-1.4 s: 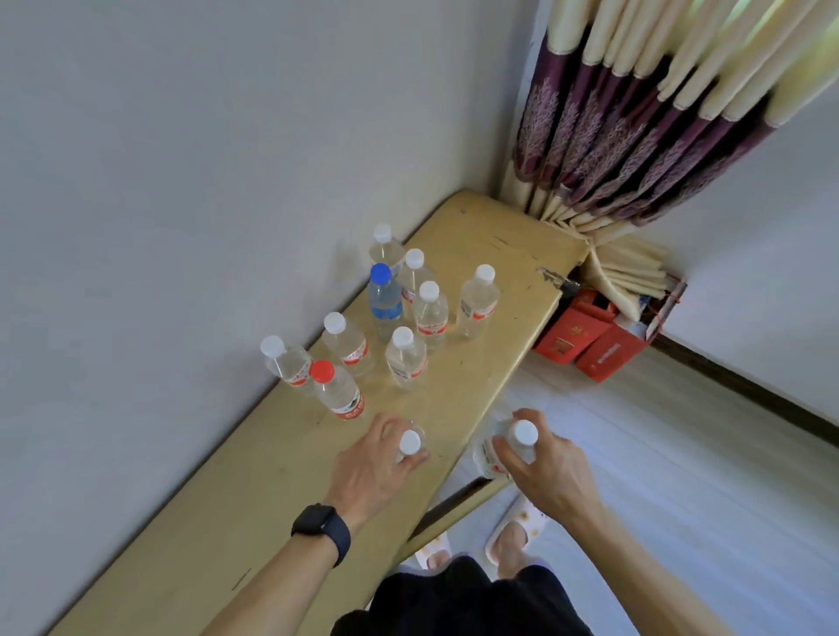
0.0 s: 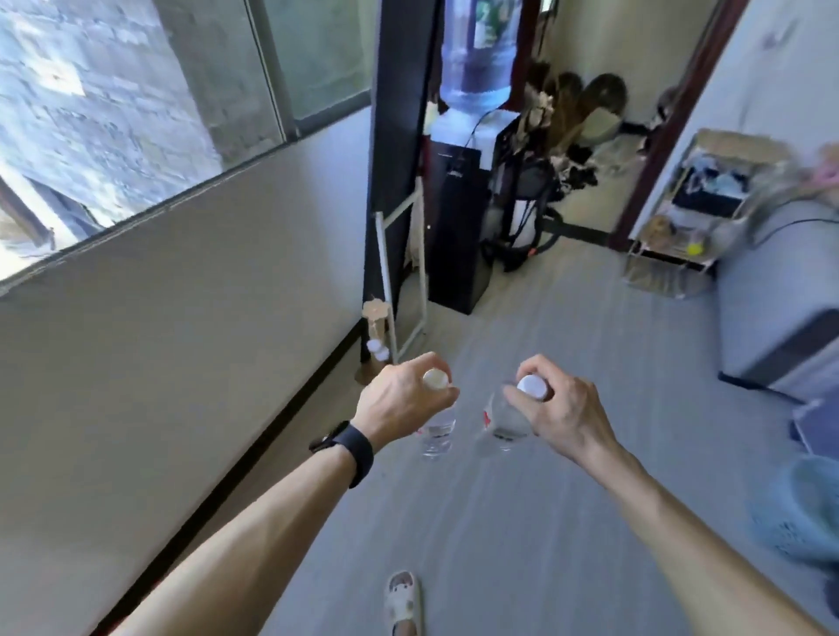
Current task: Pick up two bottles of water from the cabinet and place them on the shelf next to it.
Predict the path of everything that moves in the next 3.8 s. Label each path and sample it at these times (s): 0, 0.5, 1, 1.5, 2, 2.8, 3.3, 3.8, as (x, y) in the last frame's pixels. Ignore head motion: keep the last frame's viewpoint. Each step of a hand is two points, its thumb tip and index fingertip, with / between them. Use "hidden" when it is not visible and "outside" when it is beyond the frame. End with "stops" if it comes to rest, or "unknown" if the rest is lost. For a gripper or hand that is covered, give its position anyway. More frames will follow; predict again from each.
white-capped water bottle: (437, 417) (527, 266) (617, 197) (668, 147) (724, 123) (752, 110) (760, 113) (762, 110)
white-capped water bottle: (511, 412) (628, 292) (720, 206) (754, 158) (796, 140) (804, 114) (785, 123) (775, 117)
left hand: (455, 386)/(443, 381) (550, 232)/(546, 229) (641, 168)/(635, 165) (696, 121)/(692, 119) (748, 97)/(746, 95) (774, 89)/(776, 87) (783, 88)/(781, 89) (783, 88)/(783, 87)
right hand: (508, 391)/(529, 390) (638, 255)/(650, 253) (732, 171)/(742, 170) (769, 126)/(775, 123) (806, 104)/(814, 105) (819, 82)/(825, 84) (800, 92)/(804, 94) (793, 83)/(796, 89)

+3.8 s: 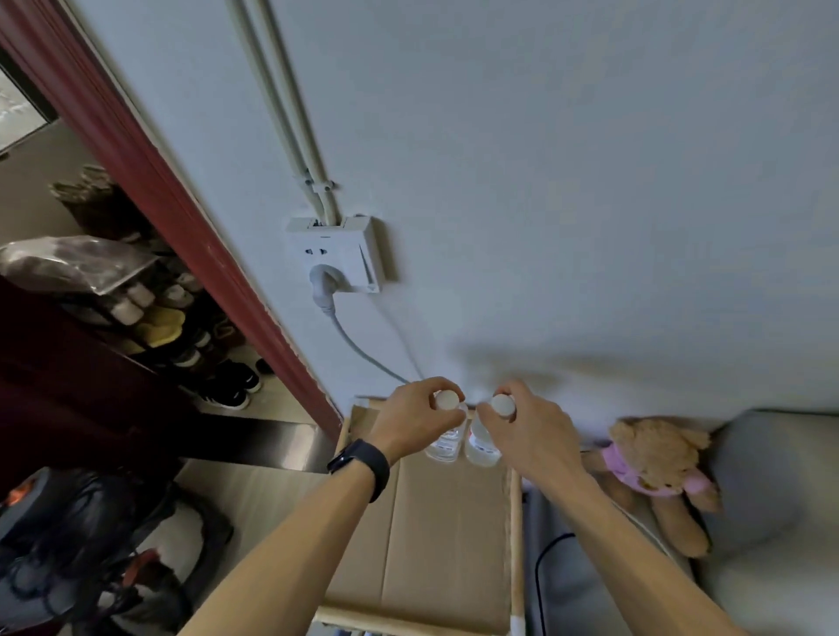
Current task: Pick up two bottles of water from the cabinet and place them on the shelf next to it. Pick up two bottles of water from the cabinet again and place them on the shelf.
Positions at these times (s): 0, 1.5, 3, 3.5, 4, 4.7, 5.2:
left hand: (460, 413)/(464, 401) (468, 402)/(454, 383) (405, 469)/(400, 440) outside unknown
right hand: (481, 398)/(500, 402) (486, 401)/(503, 398) (494, 474)/(508, 472) outside unknown

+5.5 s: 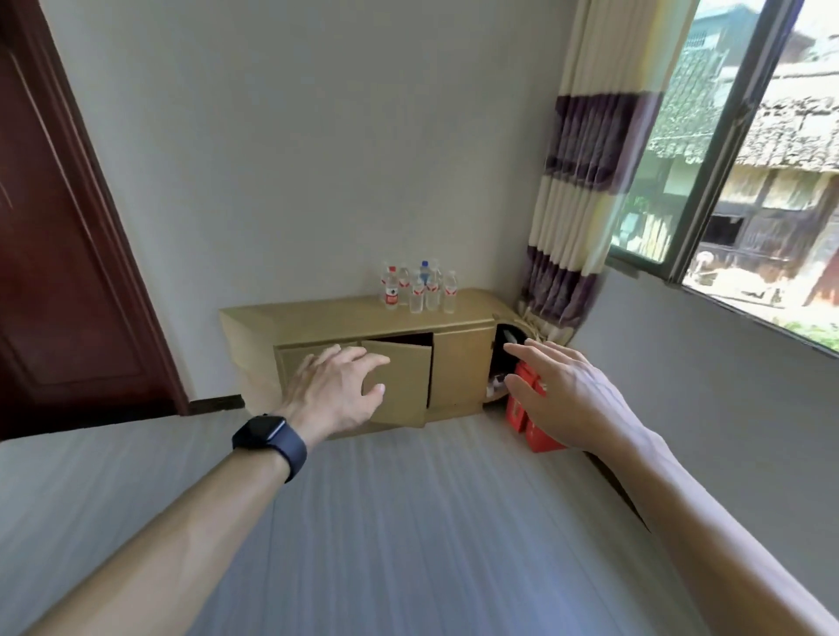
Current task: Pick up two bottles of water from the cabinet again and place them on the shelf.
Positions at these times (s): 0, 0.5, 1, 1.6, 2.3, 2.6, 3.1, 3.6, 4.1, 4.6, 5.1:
white-capped water bottle: (417, 294) (417, 294) (417, 294) (417, 294) (417, 296) (420, 297) (469, 296) (519, 363) (541, 513) outside hidden
white-capped water bottle: (450, 292) (450, 292) (450, 292) (450, 292) (446, 293) (448, 292) (478, 311) (504, 385) (439, 551) outside hidden
left hand: (384, 382)/(386, 353) (393, 294)/(395, 283) (393, 262)/(394, 257) (409, 256)/(414, 253) (416, 275)/(421, 276) (426, 275)/(426, 275) (471, 271)/(474, 273) (520, 333)/(532, 333) (555, 471)/(577, 482) outside unknown
right hand: (510, 373)/(508, 337) (467, 283)/(467, 270) (441, 255)/(442, 248) (441, 251)/(448, 249) (446, 270)/(455, 273) (451, 270)/(459, 274) (478, 284)/(483, 286) (508, 341)/(509, 346) (471, 493)/(461, 494) outside unknown

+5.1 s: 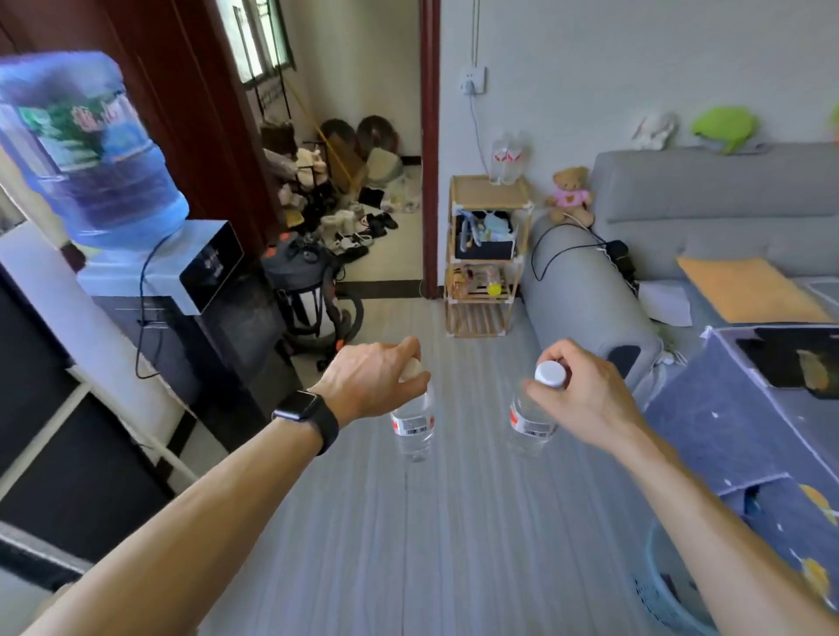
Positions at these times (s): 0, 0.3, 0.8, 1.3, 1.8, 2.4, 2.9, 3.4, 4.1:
white-capped water bottle: (413, 416) (430, 327) (454, 211) (472, 161) (458, 148) (467, 143) stops
white-capped water bottle: (535, 412) (522, 318) (511, 209) (515, 149) (492, 141) (480, 144) stops
left hand: (427, 369)/(408, 359) (443, 289)/(430, 286) (462, 198)/(453, 191) (474, 146)/(464, 146) (466, 133)/(461, 133) (471, 135)/(470, 135) (475, 136)/(474, 136) stops
right hand: (528, 384)/(546, 375) (518, 293)/(526, 286) (510, 197)/(518, 191) (512, 141)/(518, 135) (489, 131)/(495, 127) (479, 131)/(484, 133) stops

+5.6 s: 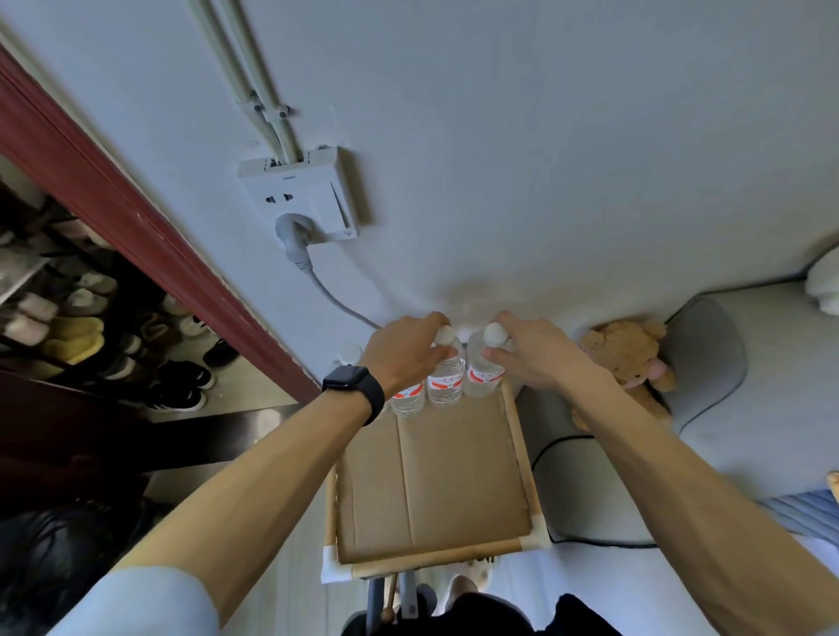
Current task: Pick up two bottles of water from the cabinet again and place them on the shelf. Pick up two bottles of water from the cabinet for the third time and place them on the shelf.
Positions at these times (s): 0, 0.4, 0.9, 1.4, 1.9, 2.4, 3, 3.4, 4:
left hand: (453, 342)/(444, 321) (454, 348)/(444, 321) (445, 354)/(442, 308) (329, 428)/(323, 375) (284, 568)/(273, 523) outside unknown
right hand: (485, 347)/(497, 331) (480, 349)/(489, 331) (476, 361)/(490, 310) (445, 426)/(439, 411) (357, 540)/(349, 521) outside unknown

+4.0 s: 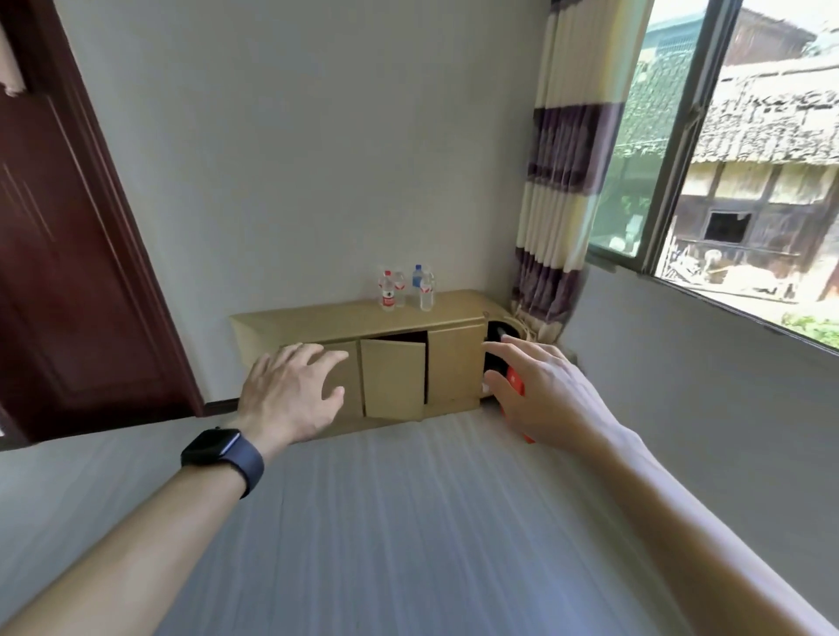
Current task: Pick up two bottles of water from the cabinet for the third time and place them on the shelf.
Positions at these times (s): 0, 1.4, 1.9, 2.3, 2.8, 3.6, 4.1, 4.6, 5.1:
white-capped water bottle: (400, 288) (400, 288) (400, 288) (400, 288) (400, 289) (427, 295) (474, 329) (528, 383) (636, 488)
white-capped water bottle: (426, 292) (426, 292) (426, 292) (426, 292) (425, 293) (433, 312) (465, 346) (485, 406) (540, 519)
left hand: (344, 383)/(345, 345) (365, 259)/(364, 253) (379, 266)/(381, 263) (393, 257)/(395, 254) (399, 269)/(401, 270) (429, 272)/(429, 271) (471, 303)/(477, 299) (533, 339)/(540, 344) (651, 434)/(664, 439)
right hand: (489, 371)/(484, 338) (419, 248)/(419, 244) (417, 259)/(418, 258) (417, 261)/(427, 263) (421, 269)/(428, 270) (435, 283)/(438, 285) (466, 305)/(468, 314) (488, 351)/(484, 358) (555, 444)/(546, 452)

